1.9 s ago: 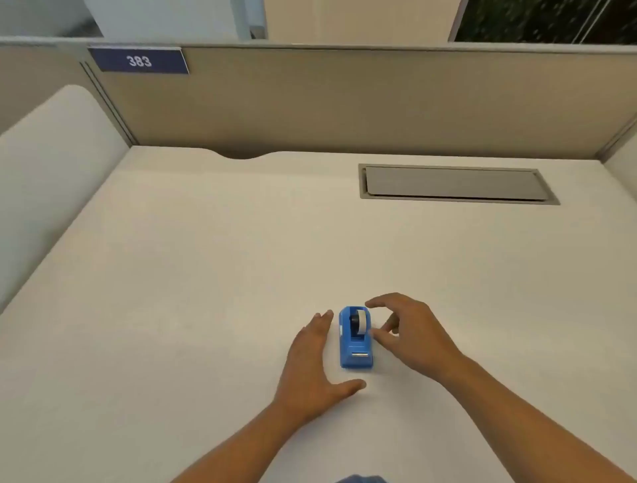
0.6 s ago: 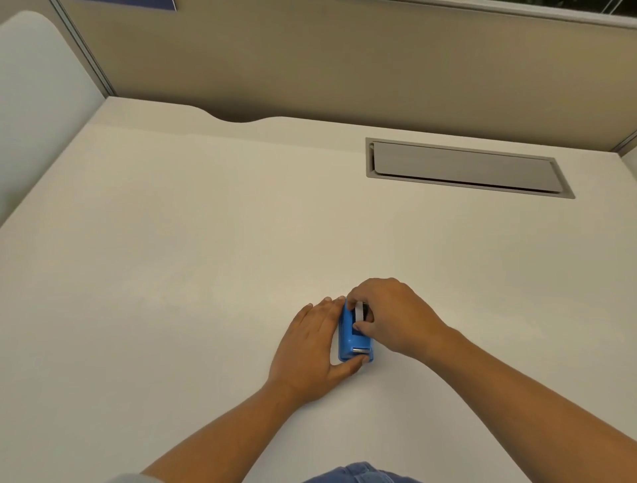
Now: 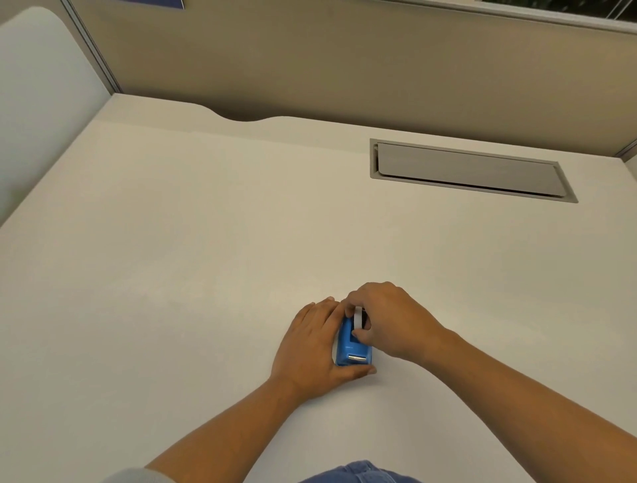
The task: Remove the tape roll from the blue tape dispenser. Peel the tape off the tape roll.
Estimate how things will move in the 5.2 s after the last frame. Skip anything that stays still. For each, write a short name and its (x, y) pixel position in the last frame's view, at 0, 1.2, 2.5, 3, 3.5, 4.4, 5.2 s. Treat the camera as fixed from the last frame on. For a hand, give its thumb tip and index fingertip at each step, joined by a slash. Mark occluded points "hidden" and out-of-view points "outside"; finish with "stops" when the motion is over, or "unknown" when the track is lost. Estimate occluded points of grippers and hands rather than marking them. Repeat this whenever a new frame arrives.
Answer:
white tape roll ring: (358, 318) (384, 344) (397, 388) (392, 392) (393, 400) (403, 331) (396, 331)
black tape spindle: (362, 319) (386, 346) (410, 398) (403, 398) (405, 408) (375, 372) (368, 367)
left hand: (376, 363)/(352, 304) (360, 330)/(350, 303) (406, 412)/(391, 377) (378, 392)/(387, 384) (382, 396)/(389, 394) (356, 366)/(365, 370) (352, 370)/(357, 367)
right hand: (354, 328)/(348, 316) (379, 356)/(375, 345) (402, 434)/(406, 358) (394, 435)/(405, 383) (398, 443)/(411, 398) (399, 338)/(403, 319) (411, 333)/(412, 295)

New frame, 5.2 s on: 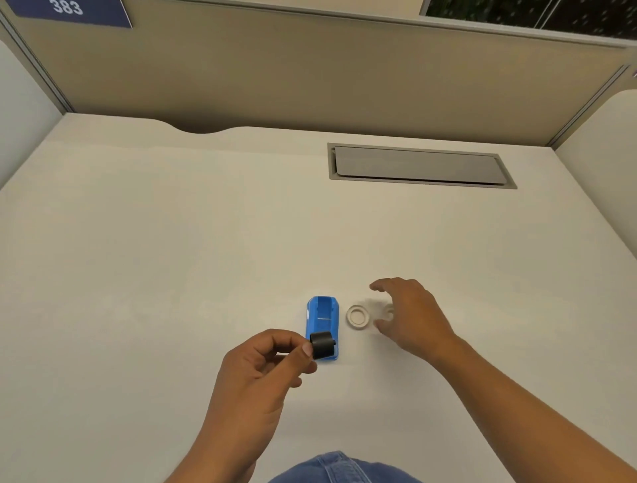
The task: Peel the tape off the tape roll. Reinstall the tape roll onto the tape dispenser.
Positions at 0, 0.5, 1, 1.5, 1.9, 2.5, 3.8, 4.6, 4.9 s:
black tape spindle: (321, 345) (322, 351) (317, 351) (323, 359) (337, 370) (336, 365) (329, 343) (325, 311) (325, 313)
clear tape roll: (389, 312) (391, 319) (374, 343) (338, 370) (321, 385) (318, 380) (327, 343) (325, 305) (325, 307)
left hand: (306, 349)/(312, 346) (307, 356)/(313, 352) (303, 358)/(308, 349) (307, 362)/(314, 351) (321, 369)/(327, 354) (319, 369)/(324, 352) (316, 341)/(321, 341) (314, 306)/(318, 309) (314, 310)/(317, 310)
right hand: (374, 318)/(372, 283) (390, 332)/(384, 301) (371, 353)/(376, 314) (343, 386)/(341, 335) (327, 396)/(324, 337) (334, 396)/(329, 337) (341, 346)/(336, 343) (339, 315)/(332, 309) (338, 314)/(333, 309)

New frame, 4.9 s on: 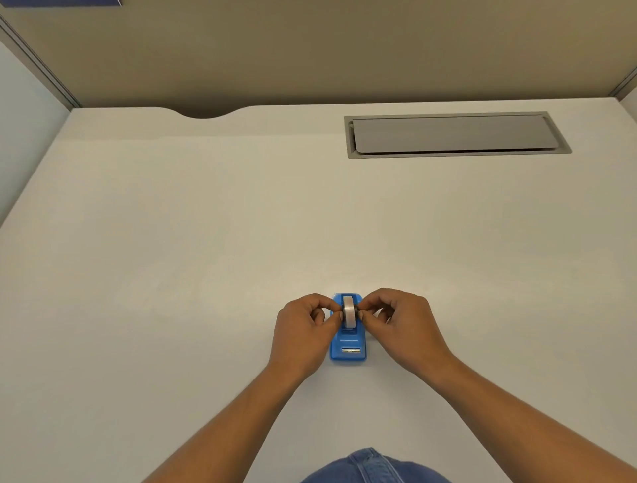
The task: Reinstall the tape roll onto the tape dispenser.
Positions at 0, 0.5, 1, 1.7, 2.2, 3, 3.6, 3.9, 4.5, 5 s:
left hand: (337, 310)/(341, 311) (338, 307)/(338, 292) (352, 367)/(341, 289) (346, 349)/(338, 287) (345, 349)/(337, 286) (347, 350)/(333, 283) (347, 350)/(336, 284) (348, 349)/(335, 283) (347, 350)/(334, 284) (351, 335)/(340, 286)
right hand: (363, 313)/(358, 309) (363, 312)/(359, 308) (362, 313)/(358, 313) (366, 315)/(359, 306) (360, 311)/(353, 302) (356, 323)/(339, 296) (347, 328)/(341, 303) (343, 323)/(338, 279) (344, 324)/(342, 292) (342, 324)/(342, 292)

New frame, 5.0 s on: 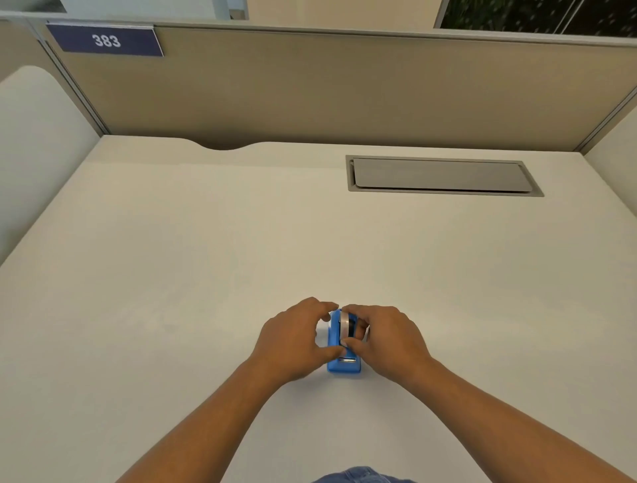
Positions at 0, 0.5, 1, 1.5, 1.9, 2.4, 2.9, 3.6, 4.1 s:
left hand: (348, 345)/(339, 301) (341, 314)/(347, 305) (336, 307)/(341, 310) (330, 306)/(337, 307) (339, 304)/(341, 305) (346, 375)/(339, 305) (351, 373)/(341, 309) (348, 374)/(339, 309) (353, 378)/(340, 307)
right hand: (340, 335)/(340, 306) (341, 333)/(339, 306) (343, 335)/(340, 309) (344, 328)/(344, 296) (346, 313)/(343, 314) (351, 326)/(348, 329) (349, 351)/(345, 353) (350, 405)/(350, 401) (354, 394)/(358, 391)

